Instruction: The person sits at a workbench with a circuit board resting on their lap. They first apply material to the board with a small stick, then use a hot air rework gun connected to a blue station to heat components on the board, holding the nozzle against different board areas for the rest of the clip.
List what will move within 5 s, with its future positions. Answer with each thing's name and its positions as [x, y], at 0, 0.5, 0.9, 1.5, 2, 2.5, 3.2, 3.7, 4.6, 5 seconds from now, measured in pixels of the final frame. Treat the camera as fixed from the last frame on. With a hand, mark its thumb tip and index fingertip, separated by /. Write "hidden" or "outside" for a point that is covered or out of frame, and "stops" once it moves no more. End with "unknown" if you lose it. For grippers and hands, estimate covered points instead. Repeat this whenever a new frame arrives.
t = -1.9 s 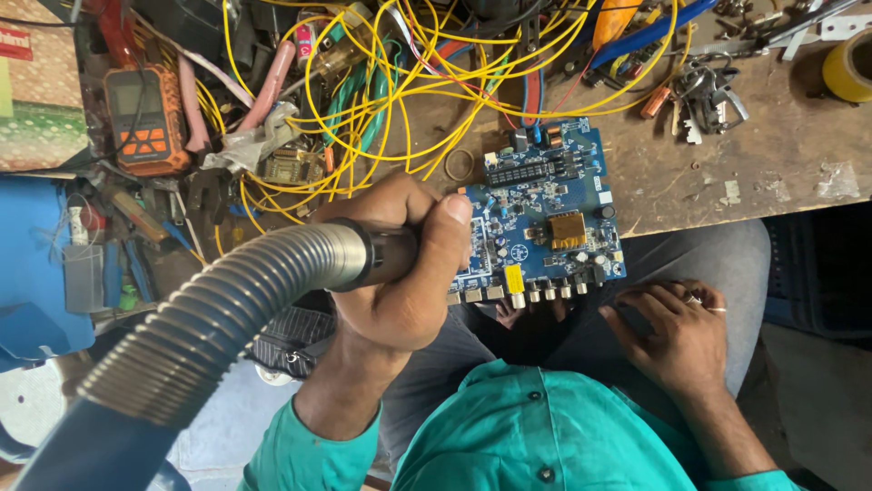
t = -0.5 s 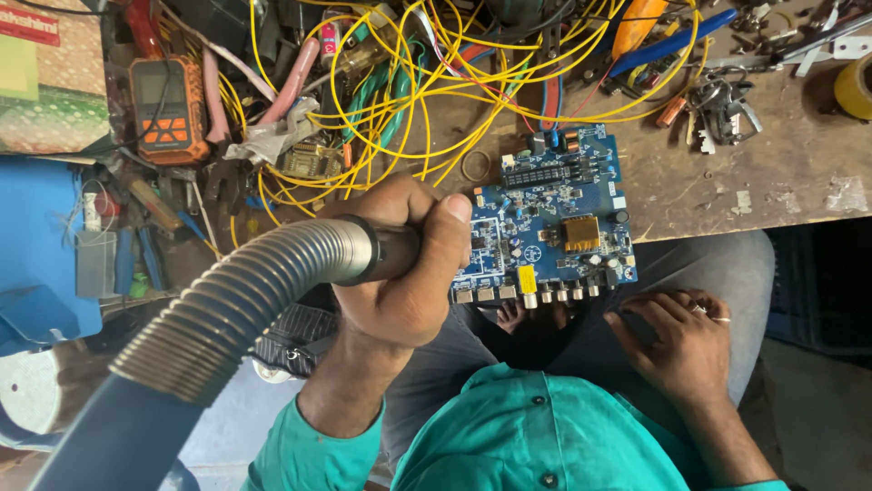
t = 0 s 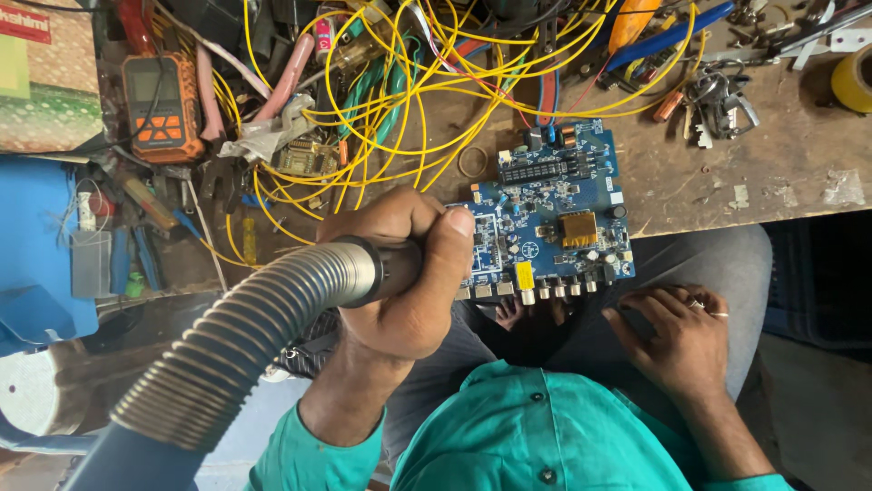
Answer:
hot air rework gun with metal spring and blue hose: [369, 270] [389, 268] [367, 272] [382, 251] [395, 263] [391, 249] [361, 251] [369, 275] [391, 262] [295, 348]
left hand: [460, 209]/[441, 257] [481, 209]/[457, 256] [457, 210]/[441, 258] [473, 194]/[453, 244] [484, 203]/[462, 252] [482, 194]/[457, 246] [454, 197]/[439, 249] [460, 213]/[440, 261] [479, 207]/[455, 254] [410, 231]/[407, 269]

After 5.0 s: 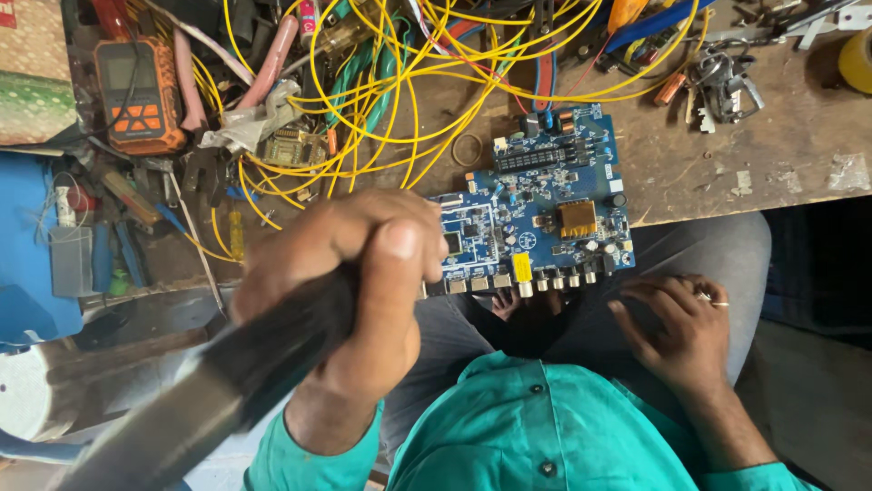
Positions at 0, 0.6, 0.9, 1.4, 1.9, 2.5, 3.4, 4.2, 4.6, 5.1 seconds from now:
hot air rework gun with metal spring and blue hose: [279, 348] [200, 365] [331, 325] [354, 309] [343, 278] [329, 285] [348, 302] [362, 290] [366, 282] [361, 274]
left hand: [402, 221]/[399, 261] [319, 271]/[337, 298] [442, 232]/[426, 278] [462, 214]/[441, 265] [454, 196]/[431, 247] [440, 200]/[420, 251] [455, 216]/[430, 260] [470, 207]/[445, 259] [471, 200]/[442, 253] [464, 193]/[441, 244]
right hand: [617, 307]/[629, 299] [578, 327]/[585, 315] [614, 305]/[628, 288] stops

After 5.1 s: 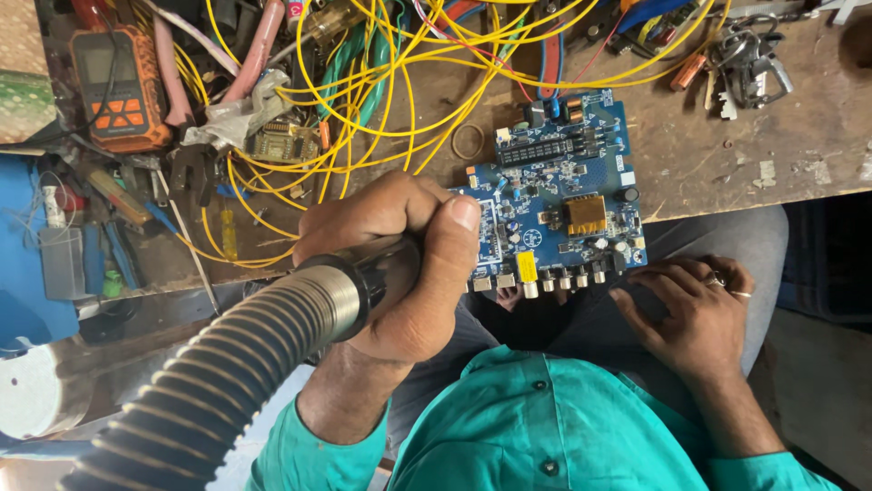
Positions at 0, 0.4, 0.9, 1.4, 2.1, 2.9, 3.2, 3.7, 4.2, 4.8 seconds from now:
hot air rework gun with metal spring and blue hose: [354, 286] [344, 290] [344, 301] [345, 310] [363, 309] [345, 315] [358, 314] [368, 302] [365, 284] [352, 282]
left hand: [465, 197]/[441, 251] [454, 198]/[431, 253] [454, 207]/[429, 264] [456, 215]/[431, 270] [471, 215]/[446, 270] [457, 217]/[431, 274] [469, 218]/[439, 275] [478, 211]/[452, 267] [478, 195]/[448, 253] [463, 197]/[439, 252]

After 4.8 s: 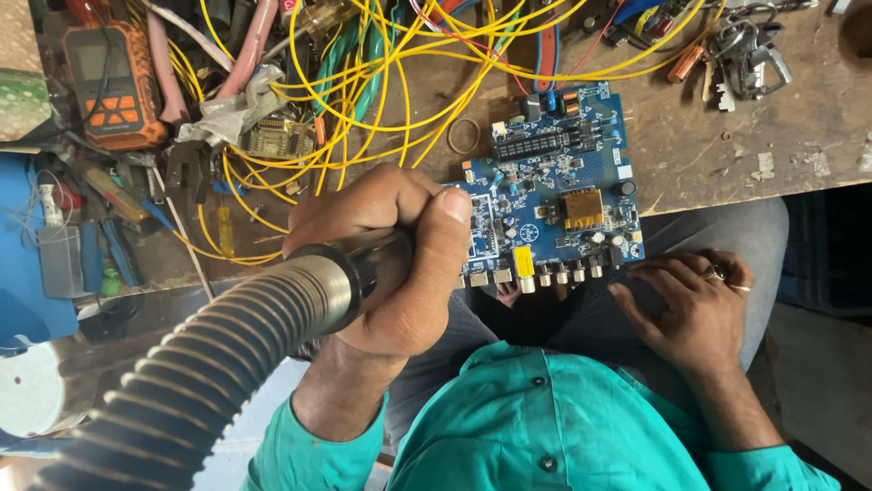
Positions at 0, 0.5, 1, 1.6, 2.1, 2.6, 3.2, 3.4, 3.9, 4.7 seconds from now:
hot air rework gun with metal spring and blue hose: [345, 276] [332, 283] [339, 307] [350, 308] [362, 299] [358, 282] [352, 275] [348, 277] [334, 280] [344, 308]
left hand: [455, 189]/[432, 245] [445, 195]/[421, 254] [448, 212]/[419, 269] [463, 208]/[435, 271] [475, 205]/[448, 264] [472, 193]/[442, 251] [468, 187]/[439, 241] [457, 191]/[434, 246] [446, 194]/[422, 252] [454, 212]/[429, 271]

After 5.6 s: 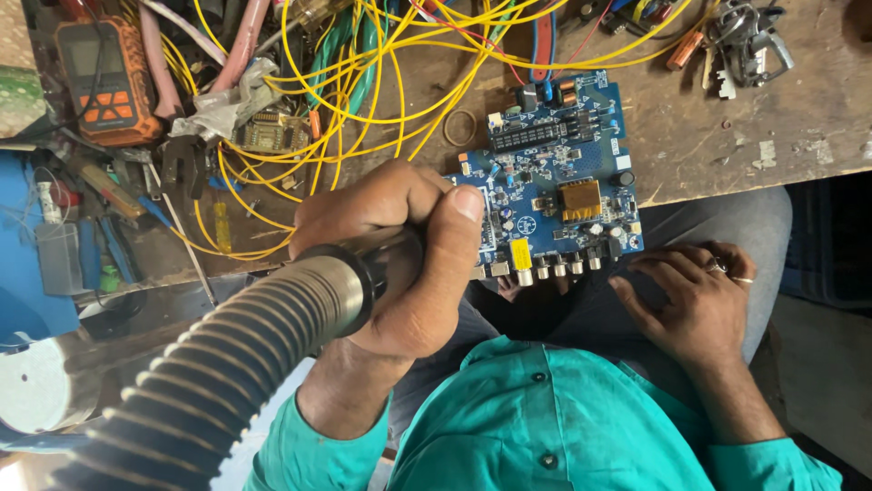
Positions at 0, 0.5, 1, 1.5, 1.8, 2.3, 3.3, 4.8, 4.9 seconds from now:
hot air rework gun with metal spring and blue hose: [356, 277] [349, 263] [330, 267] [330, 288] [334, 294] [355, 291] [331, 289] [360, 273] [362, 278]
left hand: [466, 185]/[440, 242] [459, 178]/[436, 226] [439, 180]/[417, 231] [444, 195]/[420, 255] [447, 202]/[420, 253] [463, 196]/[434, 255] [443, 197]/[423, 251] [472, 183]/[443, 232] [476, 185]/[448, 235]

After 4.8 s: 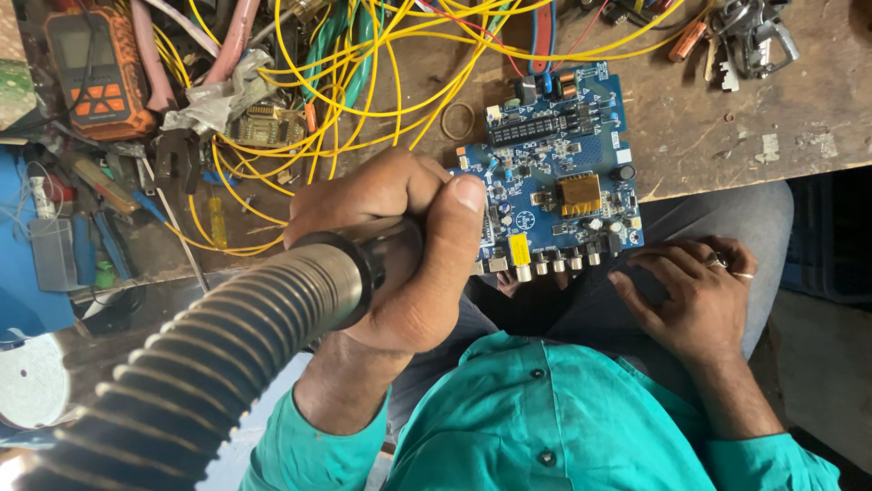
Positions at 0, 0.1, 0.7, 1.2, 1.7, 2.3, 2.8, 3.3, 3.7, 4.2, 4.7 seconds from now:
hot air rework gun with metal spring and blue hose: [354, 267] [356, 273] [359, 296] [333, 298] [318, 285] [321, 264] [346, 260] [352, 272] [352, 285] [341, 293] [326, 294]
left hand: [468, 175]/[439, 226] [472, 178]/[443, 229] [474, 194]/[443, 251] [450, 200]/[423, 260] [433, 192]/[415, 252] [435, 176]/[414, 228] [458, 174]/[432, 224] [468, 179]/[439, 235] [469, 187]/[442, 249] [457, 194]/[427, 258] [444, 196]/[419, 253]

